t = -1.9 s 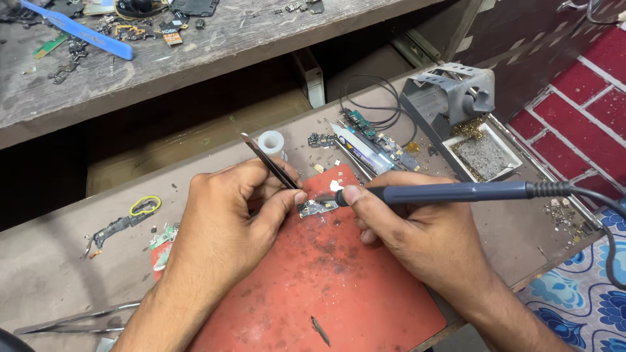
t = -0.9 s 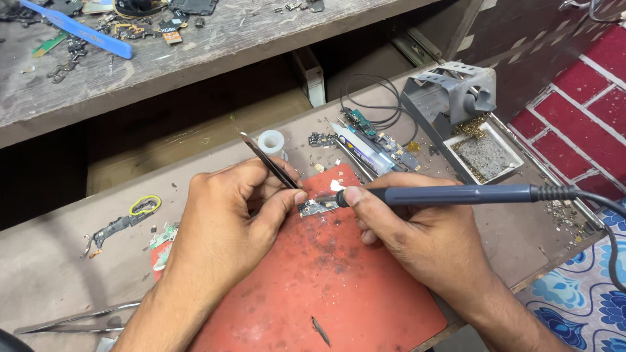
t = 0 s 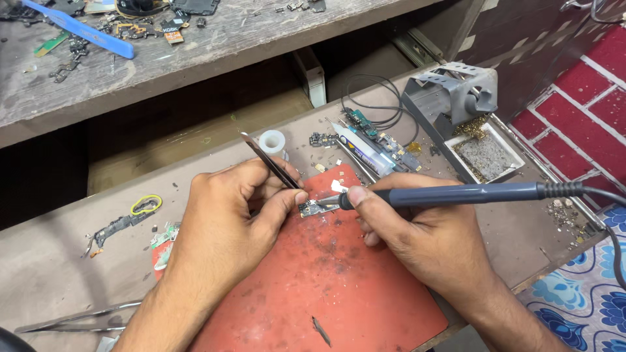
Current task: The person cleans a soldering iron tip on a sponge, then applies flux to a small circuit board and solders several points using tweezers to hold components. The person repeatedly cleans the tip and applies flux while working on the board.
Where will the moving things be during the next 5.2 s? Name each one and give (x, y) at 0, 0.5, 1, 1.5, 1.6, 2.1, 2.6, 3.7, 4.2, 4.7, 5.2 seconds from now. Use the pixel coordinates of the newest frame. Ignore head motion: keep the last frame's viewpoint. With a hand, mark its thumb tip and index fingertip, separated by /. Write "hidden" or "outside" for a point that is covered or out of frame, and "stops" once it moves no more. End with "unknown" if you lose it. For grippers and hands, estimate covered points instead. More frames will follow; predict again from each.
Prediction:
blue-grey soldering iron: (437, 196) (436, 195) (435, 199) (438, 200) (437, 199) (438, 202) (434, 219) (463, 210) (477, 220) (478, 224) (478, 228)
dark metal tweezers: (272, 164) (273, 165) (272, 165) (272, 165) (272, 165) (272, 165) (272, 165) (286, 133) (309, 180) hidden hidden
flux syringe: (367, 152) (367, 152) (367, 152) (367, 152) (367, 152) (367, 152) (367, 152) (367, 152) (367, 152) (367, 152) (408, 156)
left hand: (297, 194)/(287, 191) (297, 194)/(287, 190) (298, 194)/(288, 193) (297, 194)/(287, 191) (298, 194)/(290, 189) (296, 194)/(286, 191) (296, 194)/(283, 197) (288, 171)/(288, 138) (283, 205)/(278, 188) (344, 158)/(371, 139) (371, 149)/(386, 141)
right hand: (357, 194)/(358, 210) (357, 195)/(357, 214) (357, 197)/(357, 212) (358, 199)/(358, 209) (357, 197)/(355, 207) (357, 201)/(356, 203) (355, 216)/(353, 201) (379, 205)/(371, 199) (389, 205)/(381, 195) (390, 218)/(382, 216) (387, 223)/(381, 220)

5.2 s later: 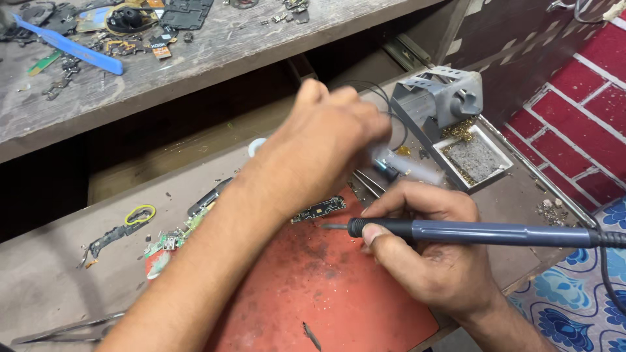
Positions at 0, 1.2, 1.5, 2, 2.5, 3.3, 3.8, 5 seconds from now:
blue-grey soldering iron: (464, 233) (436, 228) stops
flux syringe: (393, 161) (253, 163) (255, 165) (259, 170) (262, 171) (257, 167) (265, 169) (257, 175)
left hand: (357, 156)/(371, 147) (262, 176)/(188, 91) (261, 176)/(199, 96) (263, 179)/(205, 102) (265, 182)/(211, 106) (259, 179)/(202, 103) (268, 182)/(216, 108) (254, 186)/(201, 112)
right hand: (374, 229)/(369, 226) (354, 220)/(353, 212) stops

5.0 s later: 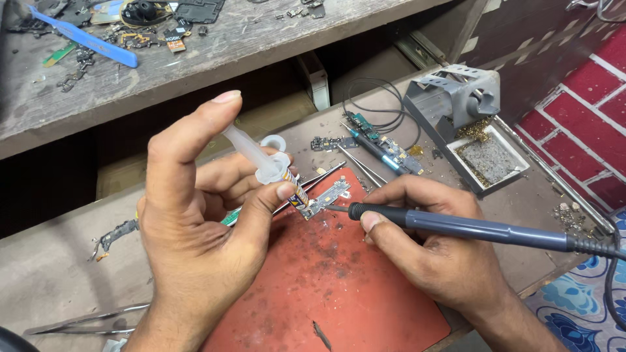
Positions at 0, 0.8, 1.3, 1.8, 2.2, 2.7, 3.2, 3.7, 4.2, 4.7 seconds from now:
flux syringe: (273, 169) (276, 170) (274, 171) (272, 172) (267, 169) (265, 164) (267, 165) (268, 165) (240, 140) (396, 139)
left hand: (269, 181)/(221, 104) (272, 182)/(226, 106) (268, 184)/(226, 104) (266, 181)/(223, 103) (264, 179)/(213, 98) (264, 171)/(212, 92) (263, 175)/(215, 101) (263, 172)/(216, 94) (255, 152)/(137, 78) (362, 149)/(393, 116)

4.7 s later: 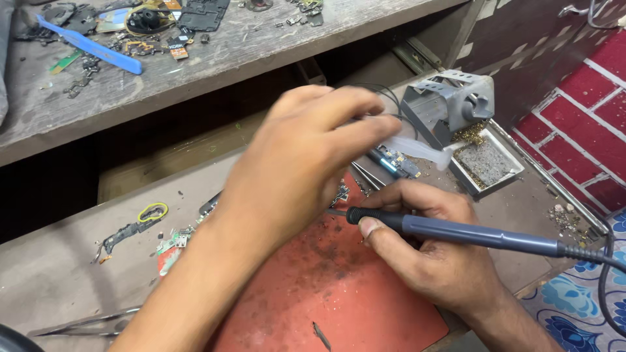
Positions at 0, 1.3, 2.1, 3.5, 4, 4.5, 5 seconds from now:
blue-grey soldering iron: (451, 231) (457, 228) (508, 210) (564, 161) (571, 156) (579, 155) (572, 157)
dark metal tweezers: hidden (317, 180) (335, 194) (463, 72) stops
flux syringe: (393, 142) (386, 169) stops
left hand: (359, 152)/(389, 119) (305, 195)/(292, 191) (325, 212)/(314, 202) (458, 86)/(459, 70) stops
right hand: (370, 226)/(365, 214) (379, 216)/(364, 202) (461, 168)/(431, 157) (500, 135)/(506, 123) (504, 129)/(513, 114) (506, 131)/(509, 116) (498, 135)/(501, 120)

